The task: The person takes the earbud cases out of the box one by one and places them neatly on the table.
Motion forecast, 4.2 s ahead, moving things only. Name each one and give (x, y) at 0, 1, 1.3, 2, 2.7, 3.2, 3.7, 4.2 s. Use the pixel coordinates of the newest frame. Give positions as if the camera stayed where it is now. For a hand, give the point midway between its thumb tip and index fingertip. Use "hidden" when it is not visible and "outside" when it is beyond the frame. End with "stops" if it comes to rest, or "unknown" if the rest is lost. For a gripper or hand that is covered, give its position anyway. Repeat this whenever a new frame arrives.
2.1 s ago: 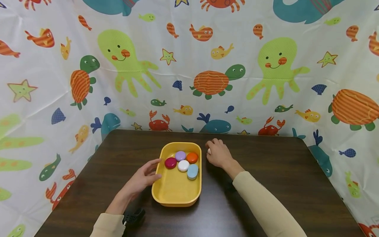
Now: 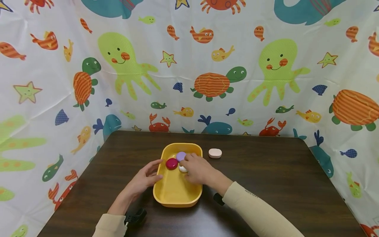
right hand: (172, 170) (166, 177) (167, 175) (164, 179) (163, 181) (166, 180) (163, 182) (162, 183)

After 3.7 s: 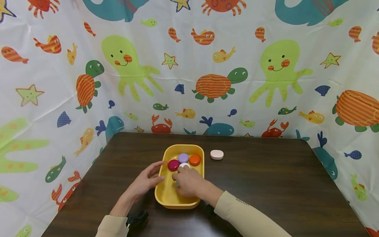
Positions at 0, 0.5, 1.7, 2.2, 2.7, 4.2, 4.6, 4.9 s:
light blue earbud case: (178, 184) (177, 184) (180, 174) (186, 170) (195, 162) (219, 149) (222, 149) (225, 150)
right hand: (164, 184) (164, 184) (167, 174) (173, 169) (183, 161) (204, 149) (208, 148) (210, 148)

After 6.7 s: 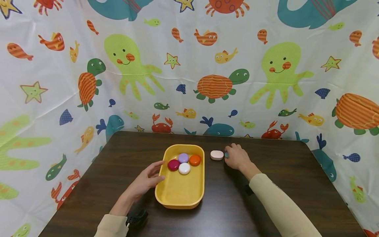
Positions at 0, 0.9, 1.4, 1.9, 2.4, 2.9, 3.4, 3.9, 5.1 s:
right hand: (213, 154) (211, 151) (207, 155) (201, 158) (194, 157) (186, 157) (180, 158) (173, 162) (167, 170)

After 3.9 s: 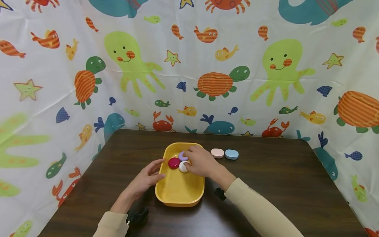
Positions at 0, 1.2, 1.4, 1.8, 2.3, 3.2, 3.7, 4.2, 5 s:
white round earbud case: (184, 167) (181, 168) (181, 169) (180, 173) (179, 176) (181, 173) (183, 169) (188, 166) (200, 158)
right hand: (173, 160) (167, 168) (167, 170) (166, 174) (166, 177) (168, 174) (170, 169) (175, 166) (186, 158)

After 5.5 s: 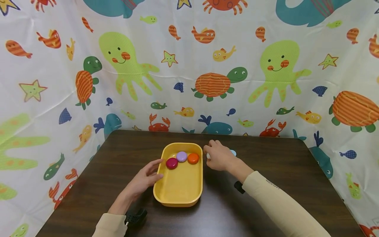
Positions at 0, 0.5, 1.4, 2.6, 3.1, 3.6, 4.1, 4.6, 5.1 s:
white round earbud case: (208, 156) (216, 155) (232, 153) (238, 155) (239, 156) (243, 156) stops
right hand: (195, 157) (203, 155) (218, 153) (225, 155) (225, 156) (225, 153) (219, 152) (212, 153) (204, 156)

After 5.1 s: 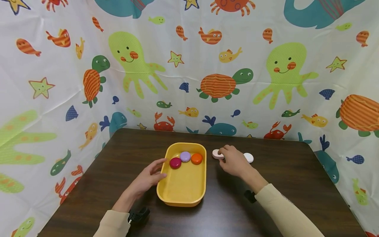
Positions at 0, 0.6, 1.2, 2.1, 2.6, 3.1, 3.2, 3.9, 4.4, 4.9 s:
right hand: (207, 156) (198, 157) (192, 155) (181, 154) (177, 155) (175, 156) (175, 156) (173, 158) (173, 161) (172, 167)

